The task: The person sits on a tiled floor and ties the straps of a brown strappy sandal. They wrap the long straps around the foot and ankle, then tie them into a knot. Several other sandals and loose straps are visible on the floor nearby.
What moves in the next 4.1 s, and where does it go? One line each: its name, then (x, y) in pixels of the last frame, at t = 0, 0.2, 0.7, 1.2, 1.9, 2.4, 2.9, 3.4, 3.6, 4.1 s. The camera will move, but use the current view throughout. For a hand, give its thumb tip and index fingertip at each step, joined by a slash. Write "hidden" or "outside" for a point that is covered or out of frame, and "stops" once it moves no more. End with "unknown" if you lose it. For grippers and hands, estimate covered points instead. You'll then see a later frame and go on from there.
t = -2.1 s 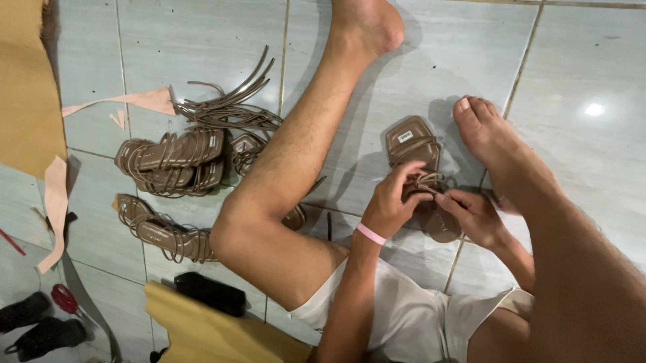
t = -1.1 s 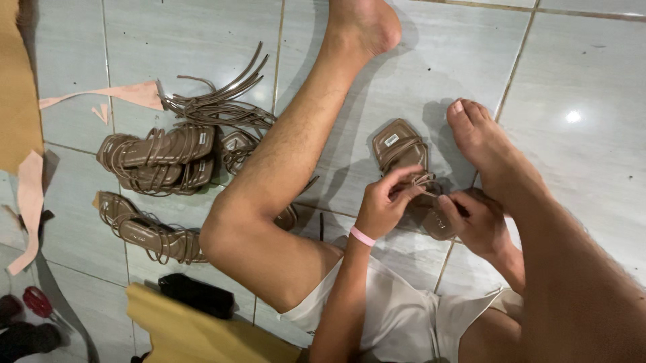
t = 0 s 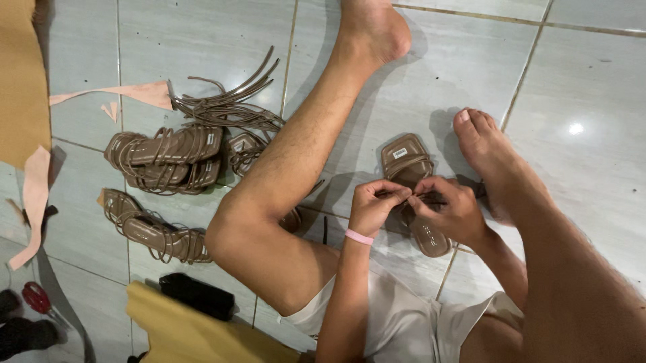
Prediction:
left hand: (406, 192)/(405, 189) (407, 192)/(405, 191) (420, 203)/(422, 181) (411, 197)/(414, 189) (412, 198)/(419, 186) (417, 203)/(418, 183) (417, 200)/(408, 176) (418, 202)/(405, 182) (421, 211)/(416, 181) (415, 204)/(419, 187)
right hand: (410, 201)/(420, 189) (411, 203)/(421, 191) (426, 206)/(435, 189) (430, 213)/(430, 207) (433, 215)/(434, 207) (433, 215)/(435, 204) (434, 216)/(437, 209) (438, 220)/(441, 214) (454, 231)/(459, 217) (489, 215)/(475, 203)

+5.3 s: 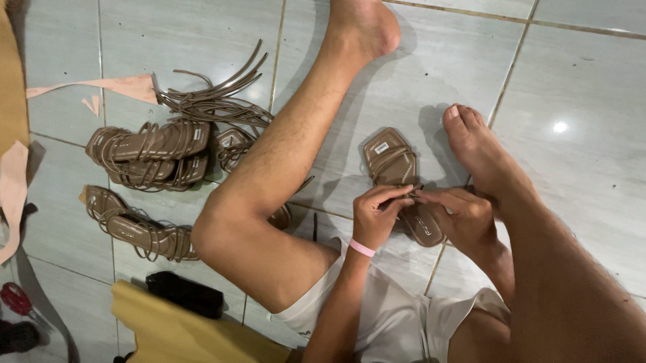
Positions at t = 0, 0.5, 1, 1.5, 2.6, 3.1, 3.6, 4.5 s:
left hand: (406, 199)/(410, 185) (414, 199)/(412, 184) (410, 198)/(411, 187) (416, 202)/(407, 179) (405, 192)/(406, 173) (406, 190)/(406, 172) (408, 195)/(409, 176) (409, 204)/(405, 185)
right hand: (437, 152)/(441, 129) (453, 112)/(453, 112) (429, 201)/(420, 192) (426, 198)/(425, 176) (432, 190)/(433, 183) (435, 196)/(436, 186) (434, 200)/(427, 192) (433, 197)/(413, 186)

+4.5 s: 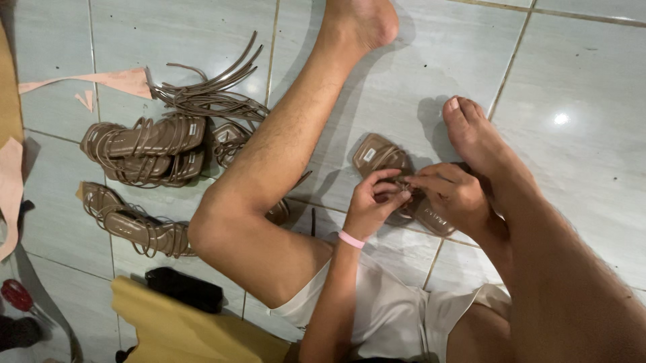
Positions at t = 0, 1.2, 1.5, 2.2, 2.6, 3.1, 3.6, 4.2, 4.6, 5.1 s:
brown strappy sandal: (404, 184) (400, 168) (401, 170) (395, 168) (386, 169) (388, 169) (391, 169) (393, 171) (396, 172) (398, 178)
left hand: (405, 197)/(401, 177) (397, 191)/(397, 171) (400, 192)/(398, 169) (404, 191)/(395, 167) (401, 190)/(389, 170) (406, 191)/(390, 169) (402, 193)/(391, 176) (407, 196)/(397, 178) (407, 197)/(399, 181) (409, 198)/(390, 177)
right hand: (429, 190)/(409, 178) (422, 201)/(419, 191) (425, 201)/(423, 198) (434, 188)/(432, 166) (434, 185)/(426, 172) (440, 177)/(453, 159) (423, 197)/(423, 190) stops

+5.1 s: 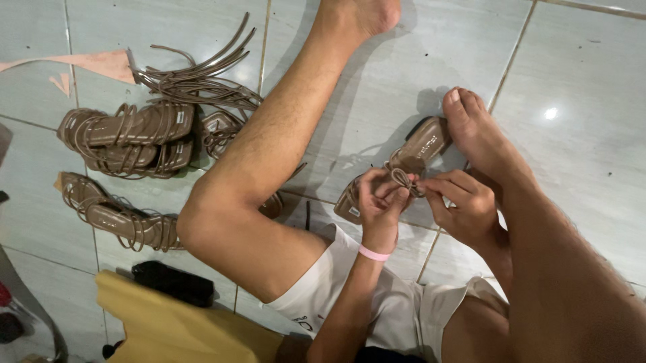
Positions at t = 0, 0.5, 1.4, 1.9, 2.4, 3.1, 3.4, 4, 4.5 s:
brown strappy sandal: (394, 169) (394, 170) (401, 171) (409, 171) (414, 199) (405, 179) (406, 185) (402, 195) (403, 206)
left hand: (405, 190)/(386, 168) (405, 190)/(398, 168) (408, 196)/(405, 188) (405, 203)/(400, 208) (397, 207)/(402, 199) (410, 204)/(409, 176) (411, 202)/(416, 180) (414, 209)/(428, 201) (408, 225)/(422, 220)
right hand: (424, 186)/(423, 183) (420, 188)/(421, 183) (421, 194)/(423, 188) (422, 192)/(416, 183) (409, 189)/(409, 177) (426, 190)/(419, 179) (424, 198)/(421, 187) (424, 205)/(417, 193) (420, 206)/(419, 203)

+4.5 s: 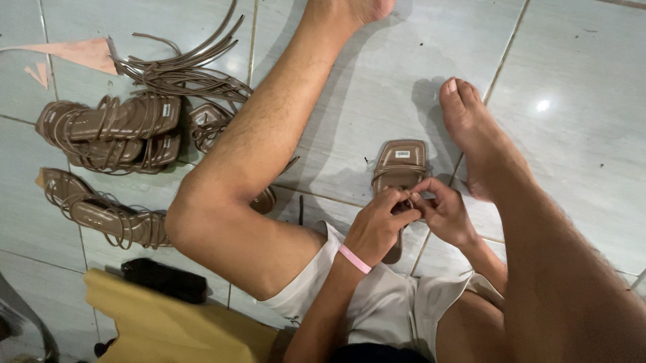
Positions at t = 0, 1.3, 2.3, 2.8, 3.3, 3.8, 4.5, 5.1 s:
brown strappy sandal: (397, 199) (402, 202) (404, 192) (407, 191) (413, 196) (417, 203) (411, 213) (410, 217)
left hand: (402, 219)/(417, 213) (410, 212)/(402, 213) (410, 208)/(400, 195) (401, 206)/(390, 179) (403, 208)/(393, 195) (408, 212)/(401, 199) (417, 211)/(404, 211) (411, 222)/(407, 213)
right hand: (413, 198)/(412, 196) (415, 199)/(408, 201) (420, 203)/(412, 198) (429, 195)/(422, 178) (428, 207)/(422, 197) (432, 213)/(425, 206) (424, 214)/(421, 211) (429, 218)/(417, 208)

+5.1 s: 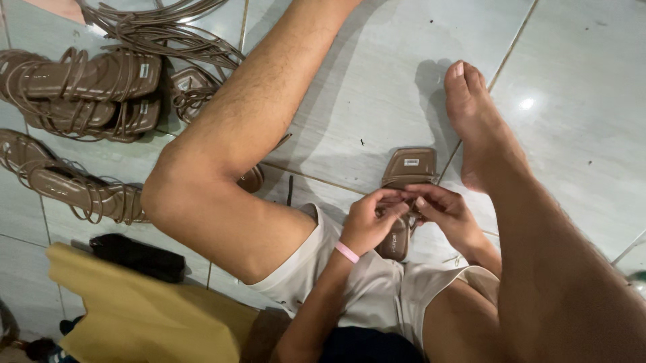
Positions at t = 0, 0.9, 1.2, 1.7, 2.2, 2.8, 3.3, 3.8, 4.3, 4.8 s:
left hand: (404, 207)/(400, 198) (393, 201)/(393, 202) (394, 202)/(392, 202) (398, 202)/(393, 202) (389, 198)/(385, 201) (402, 212)/(400, 185) (410, 208)/(405, 199) (404, 201)/(398, 202) (409, 205)/(403, 205) (403, 200)/(396, 208)
right hand: (421, 203)/(410, 193) (402, 214)/(403, 206) (401, 212)/(407, 195) (399, 214)/(403, 197) (396, 213)/(402, 204) (411, 214)/(417, 184) (408, 218)/(411, 200) (409, 213)/(413, 205) stops

